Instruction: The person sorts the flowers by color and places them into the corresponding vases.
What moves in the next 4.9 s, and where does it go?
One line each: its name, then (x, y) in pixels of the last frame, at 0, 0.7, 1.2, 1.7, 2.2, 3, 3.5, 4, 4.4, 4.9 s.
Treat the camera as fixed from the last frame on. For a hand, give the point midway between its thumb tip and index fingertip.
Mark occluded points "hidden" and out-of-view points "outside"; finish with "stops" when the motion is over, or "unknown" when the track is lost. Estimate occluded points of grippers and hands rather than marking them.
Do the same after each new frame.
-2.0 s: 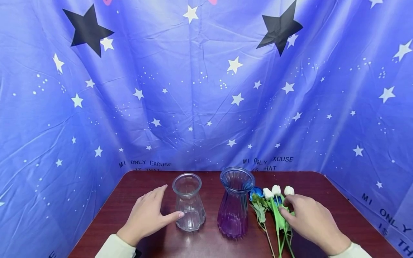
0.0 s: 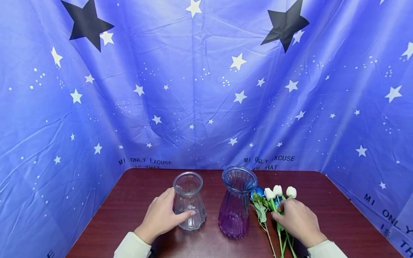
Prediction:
white tulip with green leaves: (276, 211) (276, 210) (277, 208) (279, 203) (281, 198) (280, 192) (282, 190) (287, 187) stops
right hand: (282, 216) (286, 216) (286, 212) (287, 206) (288, 199) (286, 190) (288, 186) (292, 182) (293, 180) (295, 178)

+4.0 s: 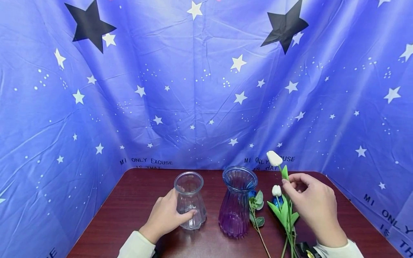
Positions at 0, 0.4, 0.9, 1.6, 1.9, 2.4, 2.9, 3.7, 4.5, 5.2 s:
white tulip with green leaves: (286, 186) (288, 185) (288, 185) (286, 188) (282, 192) (278, 192) (267, 191) (255, 181) (244, 171) (244, 164)
right hand: (291, 182) (292, 180) (294, 177) (293, 180) (289, 181) (288, 182) (277, 181) (270, 173) (264, 166) (267, 167)

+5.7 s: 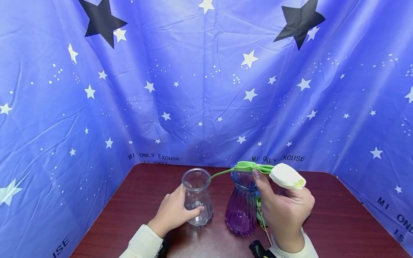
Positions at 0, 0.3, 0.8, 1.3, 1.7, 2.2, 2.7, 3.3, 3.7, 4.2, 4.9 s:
white tulip with green leaves: (246, 167) (241, 167) (230, 170) (223, 172) (218, 174) (212, 177) (211, 178) (209, 181) (206, 183) (200, 188) (195, 189)
right hand: (268, 171) (261, 173) (246, 175) (237, 177) (229, 181) (223, 182) (221, 182) (215, 182) (214, 183) (211, 187) (203, 192)

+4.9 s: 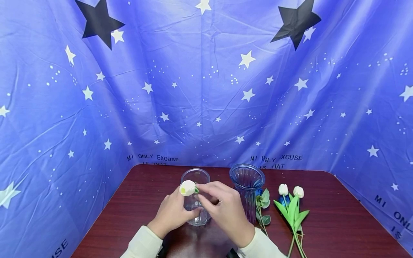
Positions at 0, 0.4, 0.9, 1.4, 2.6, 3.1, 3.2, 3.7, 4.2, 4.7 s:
right hand: (202, 192) (199, 193) (200, 193) (207, 198) (247, 193) (273, 177) (275, 176) (284, 177) (283, 184) (288, 196)

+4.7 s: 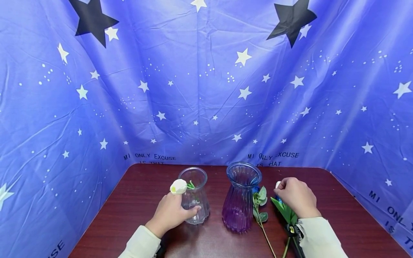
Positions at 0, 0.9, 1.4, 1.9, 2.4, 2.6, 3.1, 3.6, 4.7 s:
white tulip with green leaves: (285, 207) (286, 208) (286, 208) (287, 205) (287, 201) (285, 199) (285, 195) (286, 193) (294, 187)
right hand: (285, 193) (292, 198) (292, 198) (290, 193) (290, 189) (288, 187) (286, 180) (287, 177) (300, 165)

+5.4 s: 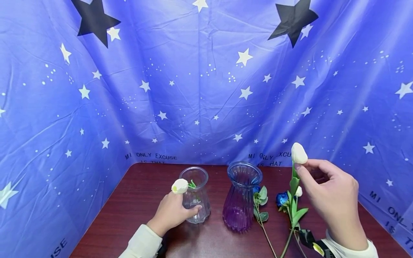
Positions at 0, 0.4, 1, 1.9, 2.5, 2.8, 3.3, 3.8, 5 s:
white tulip with green leaves: (294, 185) (292, 185) (292, 185) (291, 185) (285, 187) (281, 189) (280, 190) (277, 187) (256, 187)
right hand: (305, 165) (307, 167) (312, 170) (321, 171) (318, 176) (313, 178) (316, 180) (312, 182) (289, 183)

